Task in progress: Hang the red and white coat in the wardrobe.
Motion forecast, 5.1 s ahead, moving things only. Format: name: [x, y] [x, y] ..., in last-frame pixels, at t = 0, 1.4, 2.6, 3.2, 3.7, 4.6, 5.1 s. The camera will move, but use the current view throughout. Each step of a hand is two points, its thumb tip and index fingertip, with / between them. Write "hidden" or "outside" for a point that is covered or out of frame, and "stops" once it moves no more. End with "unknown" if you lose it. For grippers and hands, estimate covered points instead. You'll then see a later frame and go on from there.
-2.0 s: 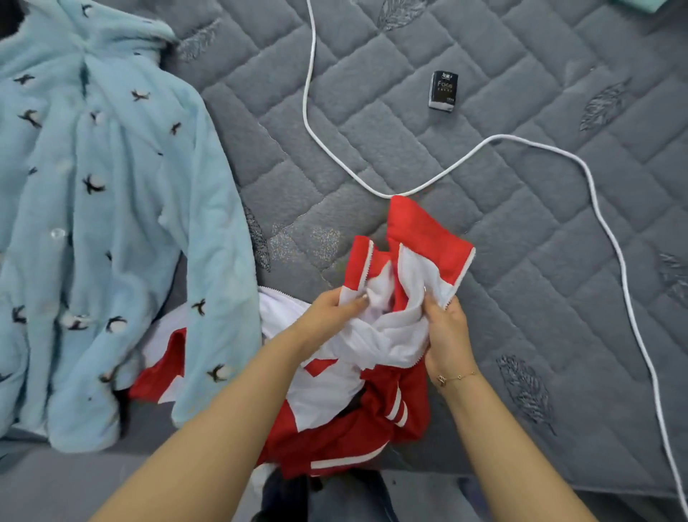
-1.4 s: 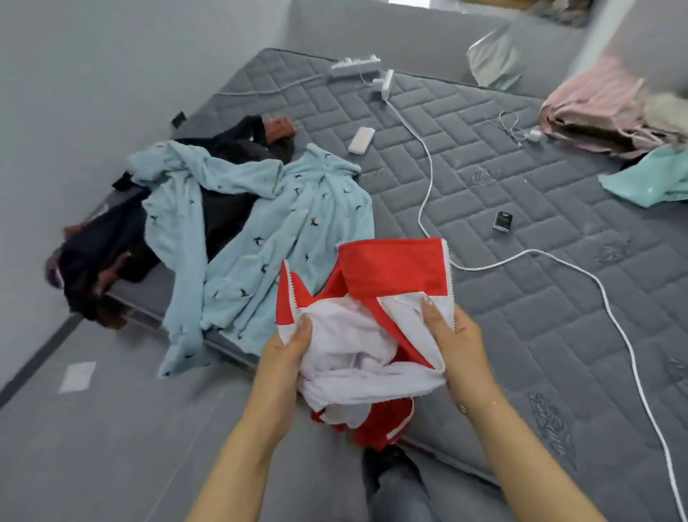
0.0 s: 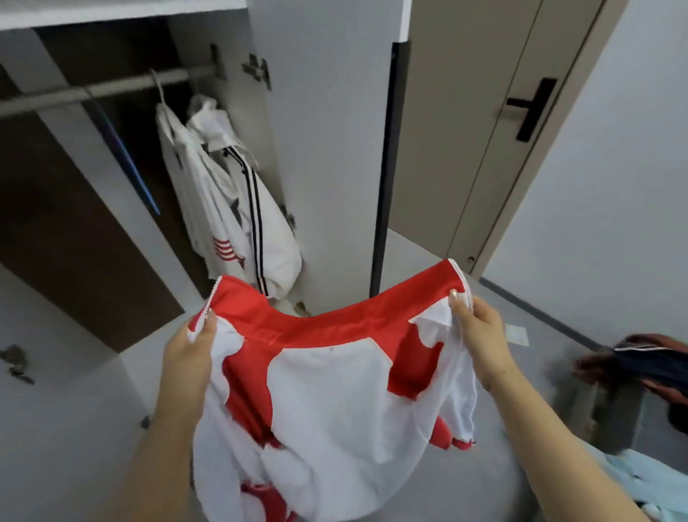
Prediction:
red and white zip-up coat: [331, 396] [116, 227] [103, 288] [99, 295] [78, 278] [94, 296] [143, 256]
blue clothes hanger: [127, 159] [127, 165] [151, 246] [84, 215] [41, 199] outside [103, 235]
left hand: [207, 310]/[216, 316] [56, 194]/[78, 203] [66, 243]/[80, 265] [29, 215]/[24, 230] outside outside [52, 240]/[48, 266]
right hand: [452, 290]/[437, 307] [76, 117]/[89, 129] [145, 229]/[156, 241] [54, 189]/[60, 205] [176, 181]/[156, 191] [130, 265]/[135, 272] [162, 156]/[166, 167]

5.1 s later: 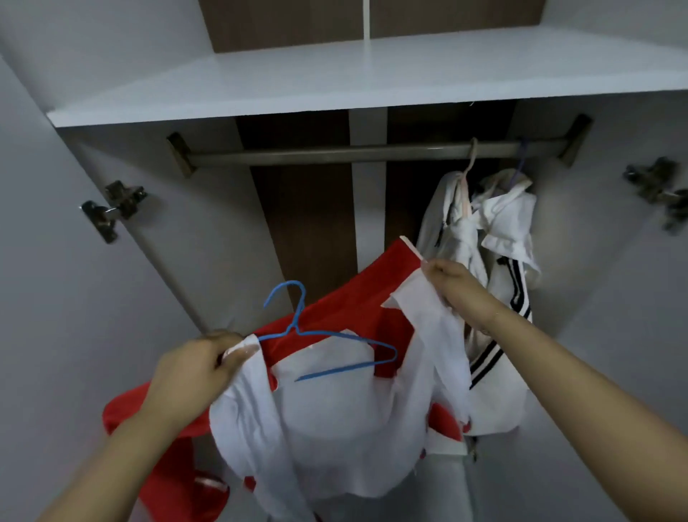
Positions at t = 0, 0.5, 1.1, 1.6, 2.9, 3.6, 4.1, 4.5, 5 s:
red and white zip-up coat: [323, 400] [319, 329] [363, 26] [364, 83] [330, 112] [353, 131] [351, 137] [347, 136] [340, 136]
blue clothes hanger: [306, 342] [347, 200] outside [363, 5] [349, 24] stops
left hand: [255, 344]/[243, 357] [264, 185]/[275, 198] outside outside/[326, 12] [320, 186]/[315, 128] [292, 220]/[304, 205] [376, 240]/[380, 230] [328, 240]/[336, 238] [339, 238]/[342, 232]
right hand: [421, 264]/[417, 280] [381, 176]/[390, 195] outside outside [392, 186]/[409, 134] [395, 219]/[380, 221] [400, 235]/[393, 253] [404, 228]/[382, 238] [376, 257]/[372, 249]

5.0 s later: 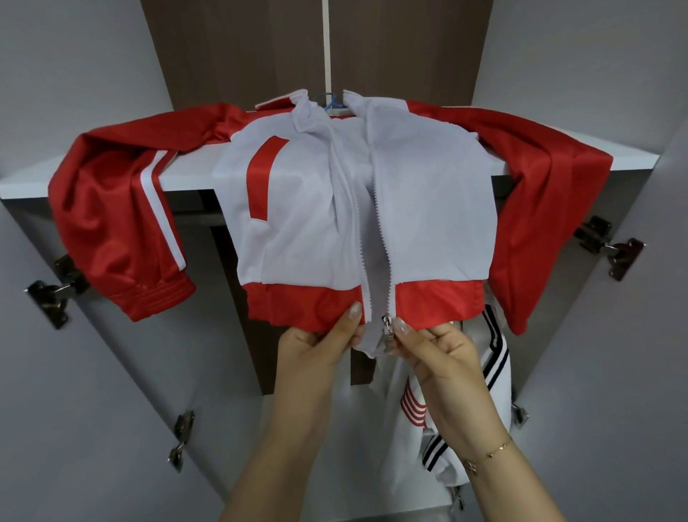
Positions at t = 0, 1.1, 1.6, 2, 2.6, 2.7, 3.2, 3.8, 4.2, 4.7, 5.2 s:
left hand: [360, 311]/[362, 303] [371, 308]/[377, 308] [372, 330]/[380, 342] [370, 358]/[368, 318] [376, 343]/[373, 325] [382, 347]/[375, 323] [363, 343]/[366, 325] [381, 300]/[380, 307] [388, 287]/[386, 295] [397, 307]/[396, 300] [387, 318]/[396, 318]
right hand: [397, 327]/[387, 316] [397, 325]/[394, 308] [395, 326]/[393, 332] [408, 319]/[393, 325] [409, 324]/[389, 341] [412, 322]/[393, 338] [410, 323]/[387, 344] [397, 333]/[389, 338] [406, 314]/[394, 322] [419, 323]/[395, 333] [416, 326]/[399, 344]

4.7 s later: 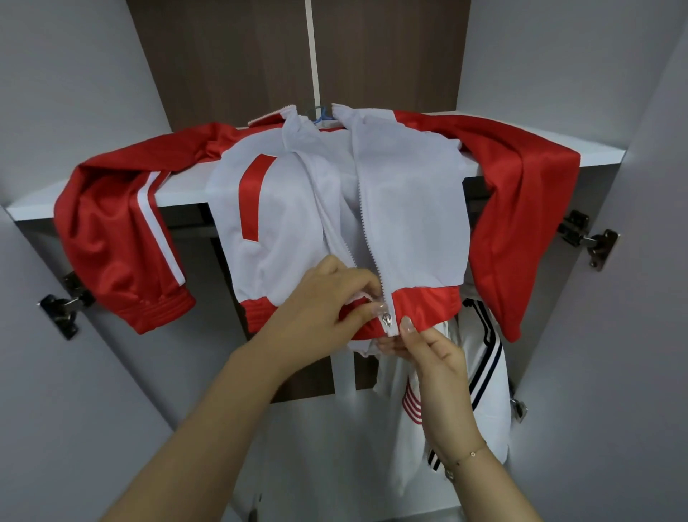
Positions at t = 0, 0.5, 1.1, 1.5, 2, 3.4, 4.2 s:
left hand: [383, 303]/[383, 297] [375, 315]/[382, 314] [394, 350]/[386, 320] [371, 330]/[373, 321] [386, 336]/[379, 317] [374, 307]/[381, 309] [387, 304]/[381, 312]
right hand: [405, 318]/[383, 329] [402, 320]/[387, 339] [403, 314]/[391, 331] [405, 319]/[389, 337] [406, 321]/[387, 344] [390, 328]/[387, 341] [393, 341]/[381, 336]

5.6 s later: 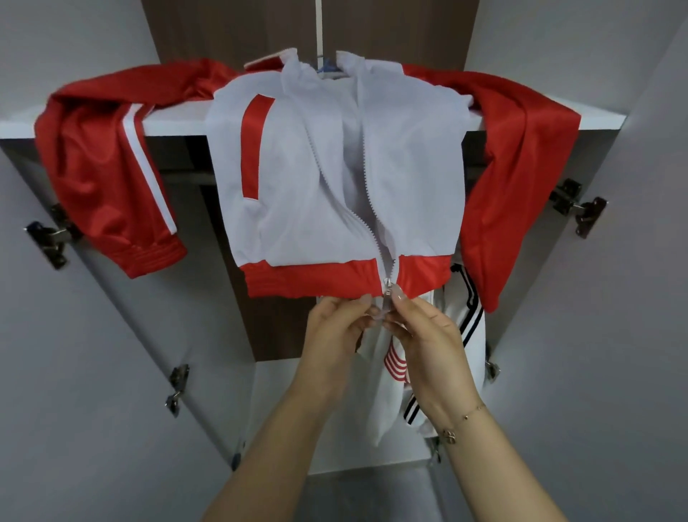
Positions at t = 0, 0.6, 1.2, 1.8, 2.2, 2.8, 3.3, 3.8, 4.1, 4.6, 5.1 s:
red and white zip-up coat: [339, 172] [337, 174] [332, 173] [329, 175] [328, 172] [325, 173] [326, 177] [328, 177] stops
left hand: [380, 296]/[384, 294] [375, 289]/[382, 300] [362, 285]/[356, 315] [360, 289]/[353, 322] [351, 258]/[360, 258] [347, 230]/[341, 242] [378, 284]/[368, 280] [378, 278]/[371, 268] [338, 292]/[352, 298] [365, 299]/[367, 300] [372, 300]/[371, 294]
right hand: [396, 292]/[378, 305] [399, 285]/[386, 301] [384, 270]/[384, 278] [368, 268]/[375, 262] [365, 273]/[385, 283] [367, 338]/[373, 356] [373, 332]/[360, 349] [369, 317]/[365, 327] [374, 318]/[364, 323] [381, 318]/[374, 316] [384, 318]/[374, 317]

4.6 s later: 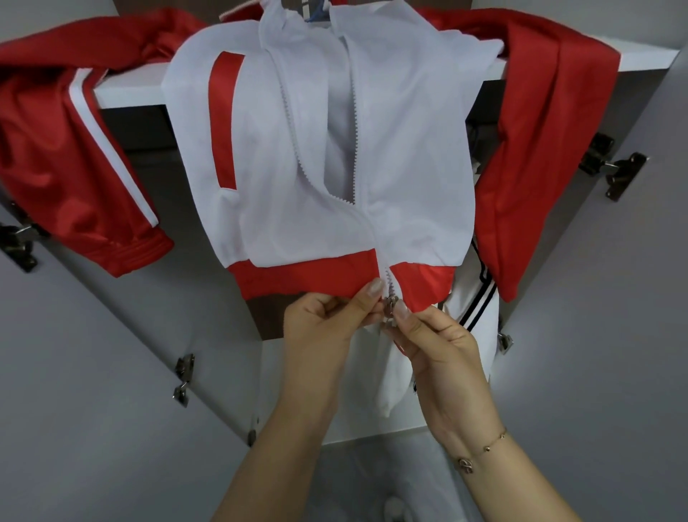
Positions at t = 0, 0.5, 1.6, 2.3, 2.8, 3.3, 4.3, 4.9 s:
red and white zip-up coat: [330, 151] [331, 151] [328, 168] [338, 139] [344, 124] [342, 98] [337, 132] [324, 137]
blue clothes hanger: [316, 13] [316, 13] [316, 13] hidden hidden hidden hidden outside
left hand: [378, 289]/[380, 290] [387, 290]/[384, 282] [356, 305]/[347, 330] [362, 132]/[332, 157] [355, 10]/[326, 42] [354, 33]/[317, 27] [321, 3]/[325, 14] outside
right hand: [399, 311]/[389, 307] [401, 309]/[389, 307] [395, 158]/[409, 153] outside outside outside [376, 20]/[396, 31] [441, 14]/outside

